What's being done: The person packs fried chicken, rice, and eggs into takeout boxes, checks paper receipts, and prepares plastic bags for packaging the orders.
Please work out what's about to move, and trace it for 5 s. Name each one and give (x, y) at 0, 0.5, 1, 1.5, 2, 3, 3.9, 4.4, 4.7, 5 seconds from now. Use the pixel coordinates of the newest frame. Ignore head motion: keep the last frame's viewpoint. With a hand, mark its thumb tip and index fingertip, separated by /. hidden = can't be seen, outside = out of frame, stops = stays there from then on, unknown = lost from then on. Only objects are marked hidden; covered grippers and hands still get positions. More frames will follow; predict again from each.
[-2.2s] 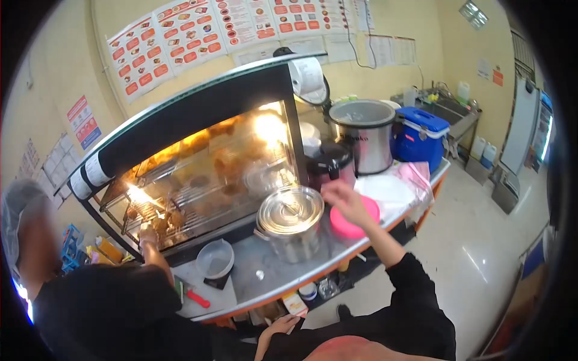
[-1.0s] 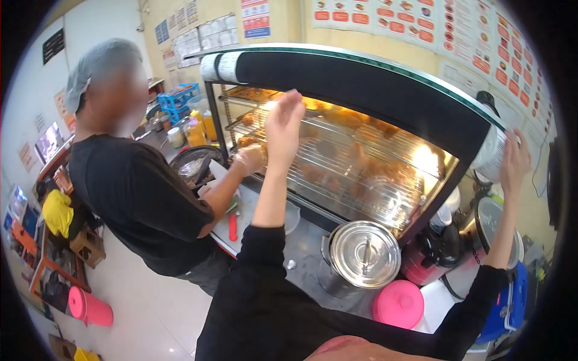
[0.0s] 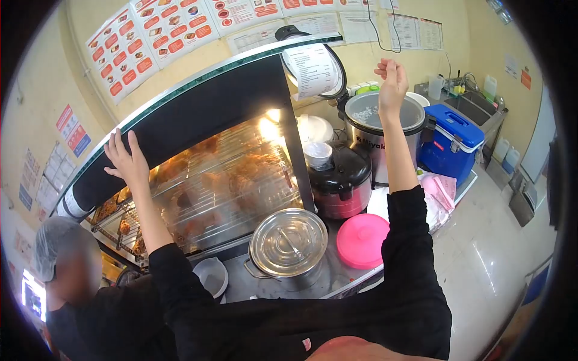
left hand: (132, 134)/(118, 130) (151, 173)/(130, 166) (269, 335)/(270, 330) outside outside outside outside outside outside outside
right hand: (392, 61)/(381, 60) (297, 50)/(295, 46) (87, 185)/(75, 181) (87, 192)/(78, 194) (92, 215)/(72, 201) outside outside outside outside outside

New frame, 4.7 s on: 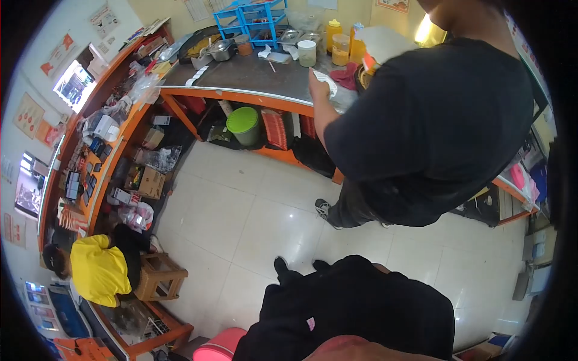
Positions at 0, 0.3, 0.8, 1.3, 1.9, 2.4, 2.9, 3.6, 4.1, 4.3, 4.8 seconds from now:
open takeout box with fried chicken and rice: (379, 56) (379, 56) (379, 56) (379, 56) (379, 56) (313, 74) stops
left hand: (276, 294)/(271, 291) (247, 273)/(242, 268) (232, 275)/(230, 273) (229, 230)/(227, 230) (264, 116)/(265, 113) (294, 69)/(294, 64) (295, 69)/(296, 66) (303, 91)/(304, 81) (300, 85)/(302, 79) (337, 78)/(340, 73) (404, 89)/(401, 83)
right hand: (358, 264)/(360, 264) (339, 264)/(343, 264) (316, 263)/(320, 265) (316, 230)/(319, 233) (329, 96)/(330, 96) (329, 77)/(334, 77) (327, 74)/(329, 70) (314, 94)/(317, 90) (385, 76)/(386, 74) (399, 92)/(401, 89) (409, 92)/(411, 92)

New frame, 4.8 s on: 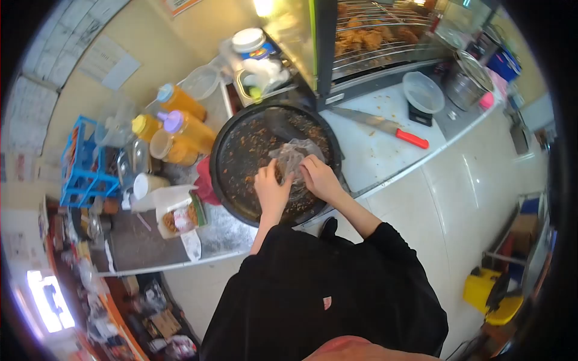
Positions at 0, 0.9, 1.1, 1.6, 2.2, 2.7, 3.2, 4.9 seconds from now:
clear plastic glove: (294, 159) (359, 133) (439, 136) (465, 116) (451, 10) outside outside hidden
left hand: (290, 175)/(280, 166) (289, 184)/(284, 176) (359, 142)/(359, 130) (417, 126)/(410, 115) (425, 87)/(419, 72) (393, 29)/(384, 17) outside unknown
right hand: (301, 171)/(305, 167) (378, 126)/(351, 118) (445, 137)/(436, 125) (468, 120)/(467, 106) (442, 19)/outside outside outside unknown

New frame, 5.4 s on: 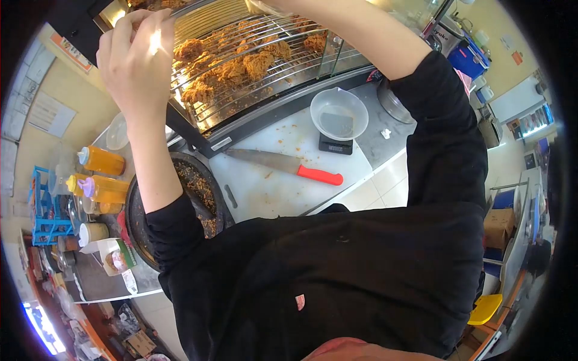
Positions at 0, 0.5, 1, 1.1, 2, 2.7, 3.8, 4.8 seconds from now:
metal tray of small fried chicken pieces: hidden hidden outside outside (203, 7) (199, 7) outside (178, 3)

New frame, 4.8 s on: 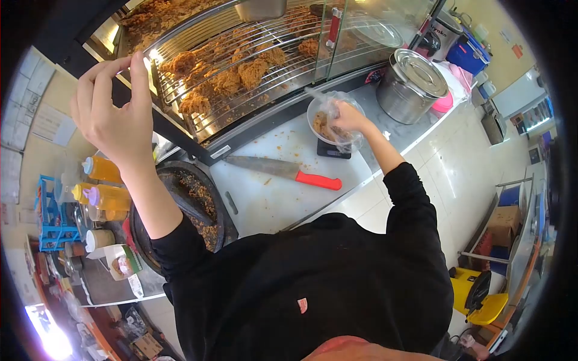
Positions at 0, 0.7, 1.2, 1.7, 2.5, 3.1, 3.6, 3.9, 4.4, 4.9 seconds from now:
clear plastic glove: (337, 117) (402, 79) (257, 4) (357, 74) (329, 105) (355, 109) (399, 84) (413, 109) (189, 2) (243, 166)
metal tray of small fried chicken pieces: (167, 18) (169, 16) (143, 4) (167, 13) (171, 15) hidden hidden hidden (83, 69) (83, 69)
left hand: (138, 57)/(129, 63) (137, 50)/(128, 54) (138, 51)/(127, 51) (150, 60)/(140, 58) (160, 46)/(152, 48) (236, 102)/(222, 100) (124, 211)/(117, 209) (120, 221)/(115, 219) (111, 297)/(108, 294) (134, 314)/(129, 311)
right hand: (331, 124)/(325, 103) (392, 79)/(394, 55) (248, 12)/outside (335, 75)/(336, 61) (328, 114)/(327, 110) (339, 103)/(337, 97) (383, 91)/(388, 76) (393, 118)/(401, 102) (163, 14)/(173, 14) (241, 185)/(237, 179)

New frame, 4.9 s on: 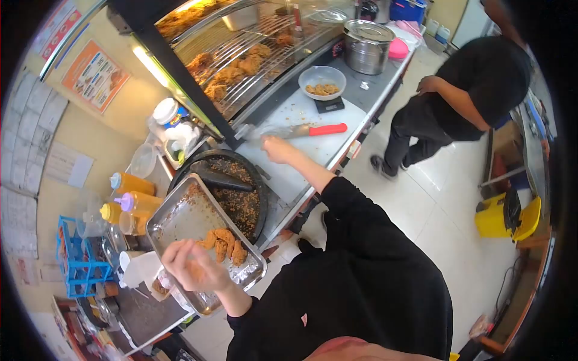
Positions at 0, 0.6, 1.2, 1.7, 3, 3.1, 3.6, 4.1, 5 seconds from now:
yellow, green and white paper box: hidden (351, 143) (351, 143) (351, 137) (357, 128) (363, 141) (380, 157) (341, 215) (343, 209)
left hand: (194, 244)/(188, 242) (370, 219)/(368, 215) (346, 135)/(335, 123) (344, 133)/(333, 124) (363, 137)/(361, 130) (372, 151)/(371, 144) (376, 171)/(370, 170) (343, 215)/(340, 215) (344, 206)/(341, 205)
right hand: (267, 148)/(262, 144) (353, 253)/(355, 254) (372, 222)/(372, 226) (369, 191)/(370, 191) (370, 133)/(370, 133) (377, 138)/(377, 136) (397, 172)/(394, 159) (371, 197)/(376, 194) (364, 124)/(367, 121)

